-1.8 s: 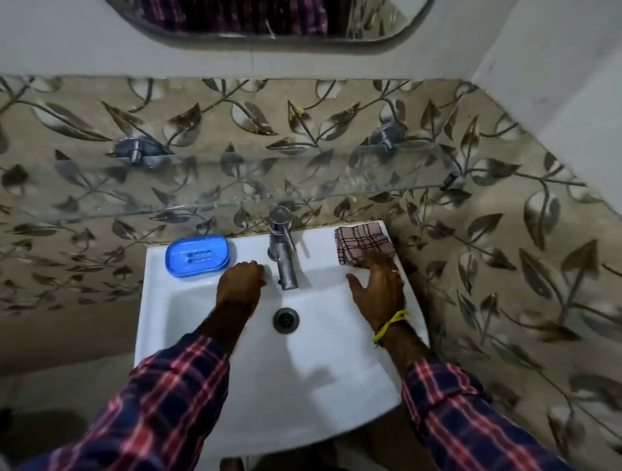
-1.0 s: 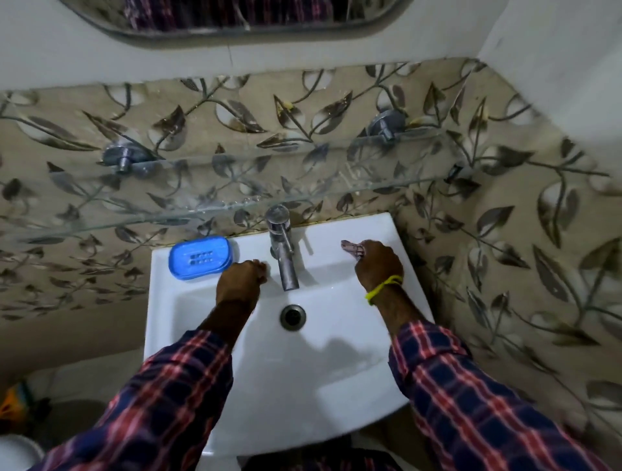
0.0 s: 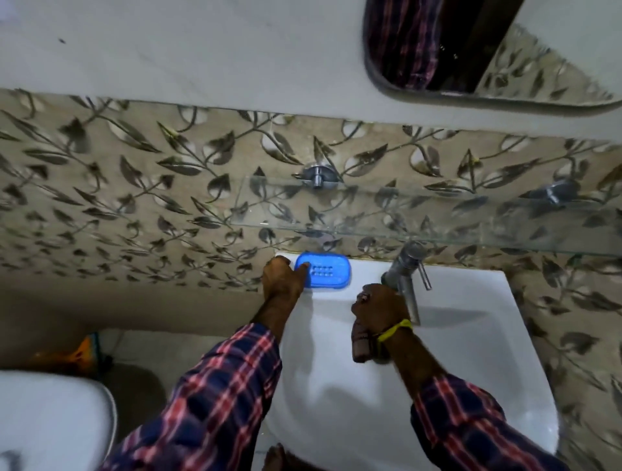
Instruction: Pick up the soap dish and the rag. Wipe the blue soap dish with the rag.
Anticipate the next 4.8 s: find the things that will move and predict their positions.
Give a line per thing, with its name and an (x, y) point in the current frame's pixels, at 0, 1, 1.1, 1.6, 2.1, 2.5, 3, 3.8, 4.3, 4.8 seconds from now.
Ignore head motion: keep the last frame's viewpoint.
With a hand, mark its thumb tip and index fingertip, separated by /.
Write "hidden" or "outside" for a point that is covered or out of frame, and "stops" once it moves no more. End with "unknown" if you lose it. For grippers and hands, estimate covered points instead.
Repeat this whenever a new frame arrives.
blue plastic soap dish: (323, 270) (317, 272) (321, 288) (335, 372) (330, 369) (361, 374) (380, 379) (416, 363) (416, 365) (410, 355)
pink checkered rag: (363, 338) (371, 317) (377, 323) (383, 401) (410, 403) (440, 388) (494, 420) (469, 415) (464, 415) (452, 408)
left hand: (307, 262)/(289, 263) (295, 258)/(290, 254) (295, 271)/(294, 267) (316, 322)/(322, 332) (288, 334)/(344, 335) (322, 327)/(388, 336) (346, 326)/(411, 342) (414, 336)/(429, 316) (437, 338)/(419, 306) (418, 329)/(414, 305)
right hand: (355, 306)/(360, 298) (359, 293)/(370, 298) (366, 297)/(376, 299) (356, 367)/(352, 361) (394, 385)/(401, 364) (447, 363)/(431, 352) (466, 379)/(464, 366) (443, 353)/(435, 347) (434, 366)/(419, 347) (421, 363)/(414, 350)

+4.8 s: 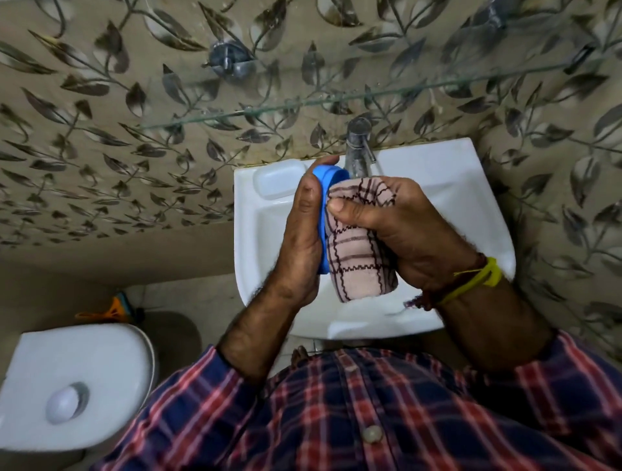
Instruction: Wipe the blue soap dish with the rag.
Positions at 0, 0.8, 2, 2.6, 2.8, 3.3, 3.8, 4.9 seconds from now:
blue plastic soap dish: (327, 209) (333, 211) (333, 218) (330, 211) (325, 202) (319, 201) (322, 214) (315, 214)
pink checkered rag: (360, 240) (366, 261) (384, 252) (374, 245) (361, 248) (354, 247) (358, 252) (355, 271)
left hand: (319, 176)/(334, 166) (317, 176)/(342, 163) (358, 228)/(348, 167) (328, 218)/(339, 159) (310, 187)/(334, 168) (295, 174)/(342, 174) (287, 165)/(346, 187) (274, 139)/(337, 178)
right hand: (330, 209)/(327, 202) (334, 234)/(329, 229) (337, 215)/(316, 213) (337, 201)/(324, 198) (330, 203)/(321, 203) (326, 208)/(320, 206) (326, 224)/(321, 219) (309, 258)/(316, 247)

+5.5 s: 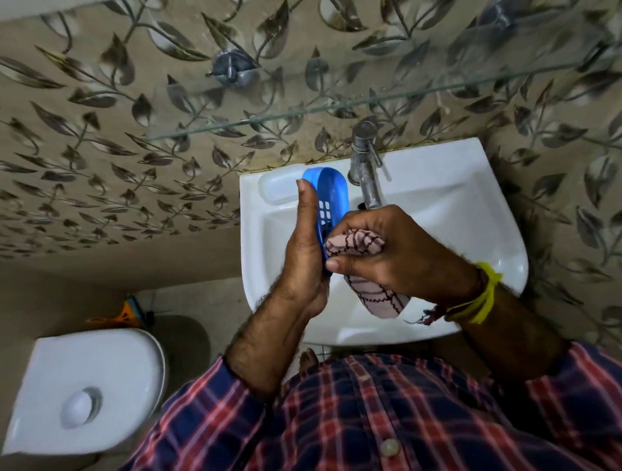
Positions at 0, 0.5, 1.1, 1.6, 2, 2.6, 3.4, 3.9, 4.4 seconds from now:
blue plastic soap dish: (328, 212) (336, 226) (318, 204) (330, 251) (348, 259) (340, 261) (335, 252) (330, 236) (333, 245)
pink checkered rag: (369, 276) (380, 252) (357, 268) (426, 228) (383, 238) (345, 231) (343, 251) (346, 277) (354, 291)
left hand: (306, 183)/(363, 206) (360, 250)/(331, 179) (308, 205)/(342, 170) (279, 189)/(353, 207) (307, 207)/(369, 220) (293, 210)/(359, 216) (293, 195)/(363, 202) (285, 183)/(358, 195) (283, 194)/(361, 198)
right hand: (329, 266)/(331, 252) (342, 219)/(337, 212) (321, 234)/(321, 228) (408, 206)/(398, 183) (358, 231)/(362, 220) (335, 236)/(320, 230) (332, 260)/(322, 258) (338, 285)/(320, 279) (356, 293)/(330, 285)

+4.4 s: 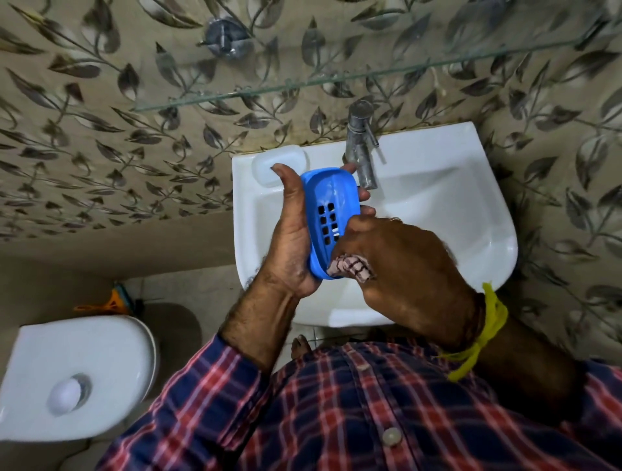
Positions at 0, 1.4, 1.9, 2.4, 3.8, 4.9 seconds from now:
blue plastic soap dish: (330, 221) (330, 197) (324, 191) (339, 206) (335, 213) (331, 217)
pink checkered rag: (352, 267) (350, 216) (338, 216) (363, 174) (404, 183) (352, 199)
left hand: (281, 167)/(359, 175) (295, 139)/(356, 157) (290, 138)/(352, 150) (304, 147)/(370, 156) (291, 158)/(354, 169) (304, 159)/(359, 174)
right hand: (354, 269)/(327, 261) (343, 213)/(343, 209) (326, 207)/(328, 202) (349, 160)/(354, 153) (383, 166)/(381, 164) (344, 195)/(346, 195)

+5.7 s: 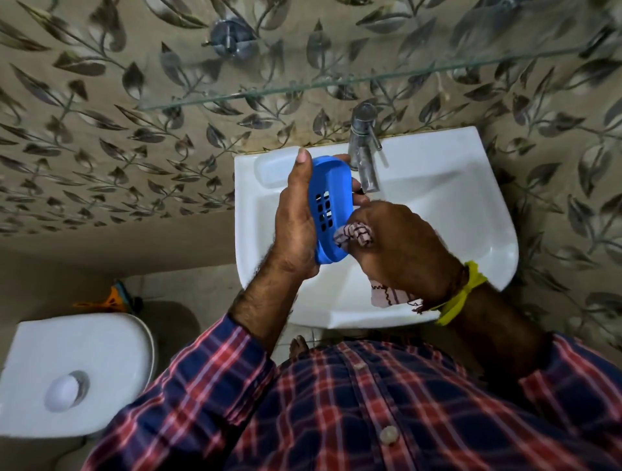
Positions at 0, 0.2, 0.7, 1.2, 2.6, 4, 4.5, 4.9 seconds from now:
blue plastic soap dish: (329, 209) (335, 213) (330, 217) (341, 222) (304, 222) (275, 200) (283, 195) (309, 202)
pink checkered rag: (360, 243) (363, 254) (398, 245) (397, 243) (325, 194) (324, 247) (335, 240) (371, 211)
left hand: (309, 156)/(351, 172) (318, 160)/(358, 173) (292, 160)/(324, 166) (296, 179)/(318, 181) (263, 174)/(291, 193) (229, 161)/(260, 182) (240, 170)/(281, 184) (242, 164)/(257, 163)
right hand: (343, 236)/(346, 235) (338, 254)/(343, 255) (363, 219)/(366, 207) (359, 239)/(360, 226) (323, 199)/(297, 179) (341, 240)/(306, 213) (332, 226)/(324, 204) (354, 199)/(361, 172)

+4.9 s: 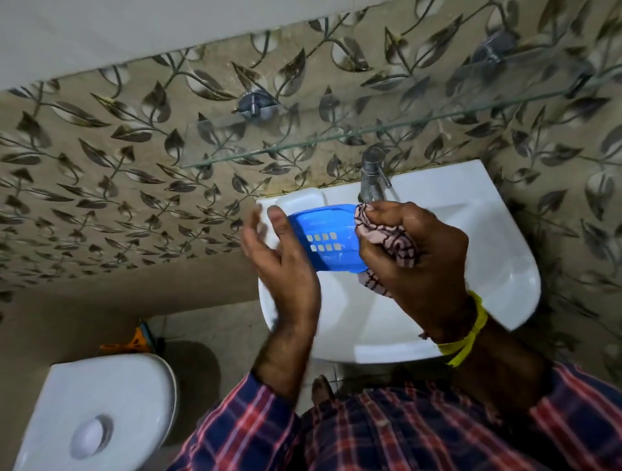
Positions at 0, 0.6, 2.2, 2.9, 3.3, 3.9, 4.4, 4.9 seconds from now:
blue plastic soap dish: (328, 239) (319, 258) hidden (283, 221) (318, 243) (342, 245) (330, 236) (336, 235)
pink checkered rag: (385, 245) (374, 276) hidden (338, 265) (360, 247) (396, 229) (392, 244) (410, 234)
left hand: (269, 209)/(281, 207) (285, 193)/(295, 245) unknown
right hand: (369, 234)/(373, 211) (352, 250)/(346, 240) unknown

